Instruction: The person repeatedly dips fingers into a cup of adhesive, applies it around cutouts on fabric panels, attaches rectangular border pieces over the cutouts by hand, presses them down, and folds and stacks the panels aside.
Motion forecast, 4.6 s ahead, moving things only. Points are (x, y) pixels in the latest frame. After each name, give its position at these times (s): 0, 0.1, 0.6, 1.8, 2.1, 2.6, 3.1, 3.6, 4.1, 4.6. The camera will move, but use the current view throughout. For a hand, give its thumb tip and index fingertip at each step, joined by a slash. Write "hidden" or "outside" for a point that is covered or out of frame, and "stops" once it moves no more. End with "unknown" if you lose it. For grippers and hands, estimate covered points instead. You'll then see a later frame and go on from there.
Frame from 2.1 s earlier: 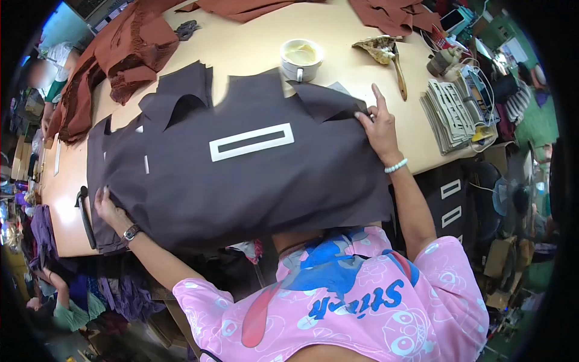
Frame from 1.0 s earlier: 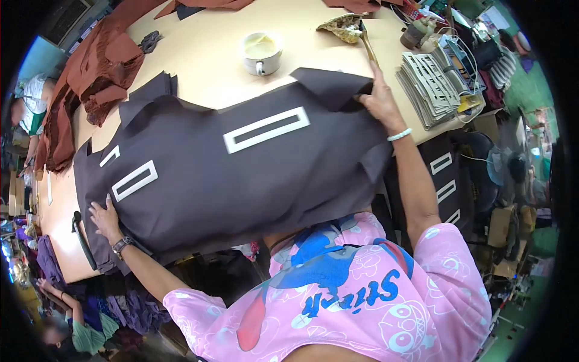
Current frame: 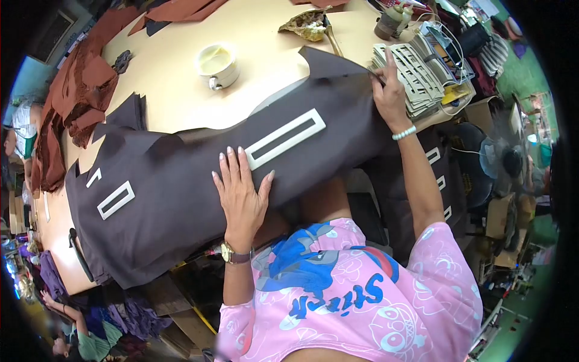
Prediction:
left hand: (269, 174)/(240, 150) (273, 168)/(244, 143) (270, 150)/(241, 125) (258, 180)/(226, 150) (261, 182)/(227, 153) (254, 183)/(214, 156) (192, 193)/(161, 184) (184, 198)/(154, 195) (175, 201)/(150, 202) (161, 191)/(149, 190)
right hand: (373, 78)/(388, 49) (368, 71)/(381, 43) (221, 88)/(225, 52) (328, 126)/(299, 109) (318, 124)/(303, 103) (315, 123)/(299, 101) (284, 147)/(264, 124) (259, 164)/(237, 147) (292, 138)/(264, 123) (350, 72)/(365, 49)

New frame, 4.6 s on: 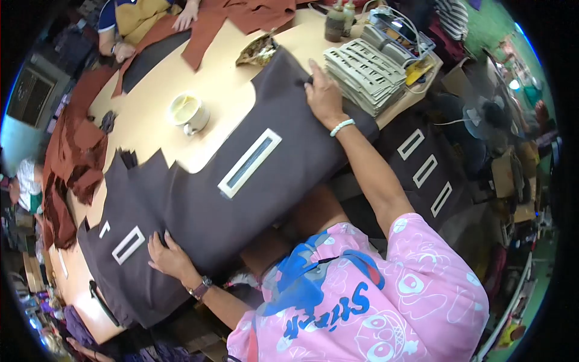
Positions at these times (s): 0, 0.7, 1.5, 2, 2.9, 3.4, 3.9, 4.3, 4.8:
dark fabric panel with white rectangular border: (267, 176) (256, 188) (289, 192) (443, 247) (421, 169) (417, 162) stops
dark fabric panel with white rectangular border: (140, 261) (140, 261) (140, 261) (140, 261) (140, 261) (140, 261) (140, 261) (140, 261) (152, 256)
left hand: (165, 232)/(154, 233) (155, 224)/(146, 227) (153, 231)/(146, 226) (415, 258)/(429, 248) (363, 176)/(365, 153) (365, 189)/(360, 168) (286, 210)/(277, 191) (177, 252)/(162, 247) (217, 235)/(204, 220)
right hand: (306, 85)/(313, 59) (296, 79)/(300, 51) (384, 105)/(405, 81) (493, 243)/(504, 234) (438, 115)/(445, 105) (426, 109)/(442, 102) (374, 108)/(398, 89) (185, 233)/(173, 180) (171, 231)/(143, 184)

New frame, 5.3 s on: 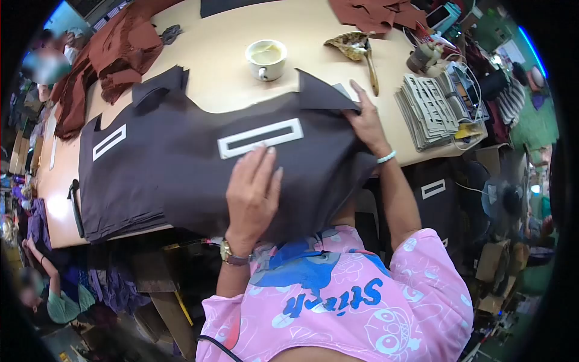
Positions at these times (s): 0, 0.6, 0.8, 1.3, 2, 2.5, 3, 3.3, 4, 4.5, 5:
dark fabric panel with white rectangular border: (267, 163) (318, 154) (320, 154) (320, 154) (320, 154) (320, 154) (320, 154) (320, 154) (320, 154) (323, 152) (333, 156)
left hand: (278, 173)/(272, 149) (296, 161)/(277, 133) unknown
right hand: (341, 108)/(349, 81) (367, 85)/(372, 53) (307, 80)/(309, 44) (257, 64)/(274, 52) (358, 126)/(339, 112) (350, 132)/(348, 110) (350, 128)/(339, 105) (329, 137)/(315, 115) (300, 156)/(279, 140) (388, 80)/(390, 61) (398, 88)/(415, 68)

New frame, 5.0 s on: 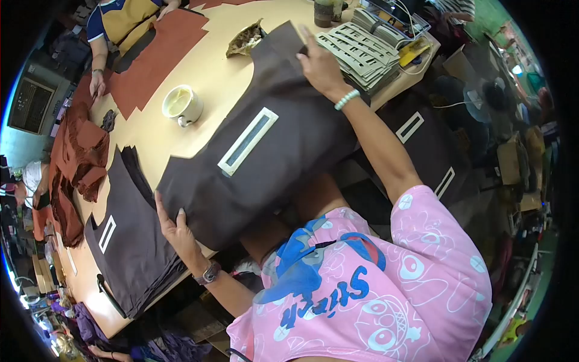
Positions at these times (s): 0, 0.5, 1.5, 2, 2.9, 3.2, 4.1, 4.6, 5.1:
dark fabric panel with white rectangular border: (269, 161) (380, 211) (437, 168) (433, 160) stops
dark fabric panel with white rectangular border: (134, 243) (134, 243) (134, 243) (134, 243) (134, 243) (134, 243) (175, 220) (170, 225) (184, 213)
left hand: (180, 210)/(162, 191) (287, 216)/(290, 187) (387, 198)/(389, 173) (380, 190)/(371, 165) (139, 235)/(121, 232) (154, 222)/(144, 214) (196, 207)/(181, 198) (118, 248)/(116, 252) (110, 263)/(105, 262)
right hand: (301, 58)/(306, 28) (447, 162)/(460, 141) (451, 115)/(456, 104) (442, 115)/(450, 106) (260, 137)/(259, 105) (258, 139)/(254, 109) (201, 155)/(194, 124) (207, 151)/(195, 123) (232, 125)/(222, 98)

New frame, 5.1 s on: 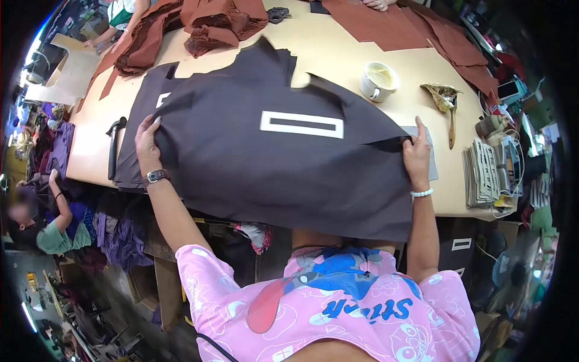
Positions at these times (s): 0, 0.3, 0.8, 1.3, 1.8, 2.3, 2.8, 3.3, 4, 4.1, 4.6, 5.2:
dark fabric panel with white rectangular border: (299, 154) (359, 162) (381, 173) (388, 172) stops
dark fabric panel with white rectangular border: (194, 145) (209, 140) (219, 137) stops
left hand: (158, 120)/(151, 114) (132, 119)/(134, 115) (184, 90)/(158, 75) (375, 181)/(364, 144) stops
right hand: (409, 141)/(420, 117) (447, 154)/(460, 137) (454, 155)/(471, 141) (453, 137)/(472, 122) (371, 92)/(385, 81) (410, 103)/(397, 92) (429, 169)/(418, 149) (422, 168)/(426, 147) (415, 163)/(415, 139) (412, 163)/(410, 139) (386, 162)/(382, 138) (399, 173)/(388, 147)

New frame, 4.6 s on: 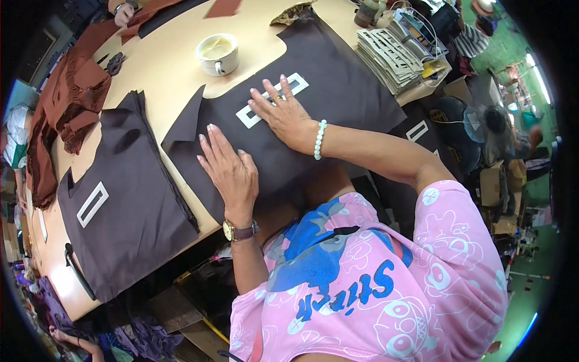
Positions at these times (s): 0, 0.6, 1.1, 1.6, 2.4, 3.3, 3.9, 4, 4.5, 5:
dark fabric panel with white rectangular border: (285, 131) (285, 131) (285, 131) (285, 131) (285, 131) (283, 126) (309, 122) (322, 130) (439, 234) (442, 214)
left hand: (239, 152)/(213, 127) (240, 151)/(213, 129) (240, 151)/(213, 128) (241, 151)/(213, 129) (252, 145)/(214, 128) (214, 147)/(194, 135) (176, 168)/(170, 152) (180, 178)/(170, 162) (412, 209)/(416, 202) (408, 212)/(412, 196)
right hand: (270, 120)/(251, 101) (289, 119)/(260, 106) (309, 101)/(294, 81) (271, 129)/(254, 110) (291, 94)/(284, 80) (341, 44)/(339, 27) (366, 46)/(381, 22) (402, 70)/(423, 48) (481, 226)/(494, 216) (476, 182)/(484, 174)

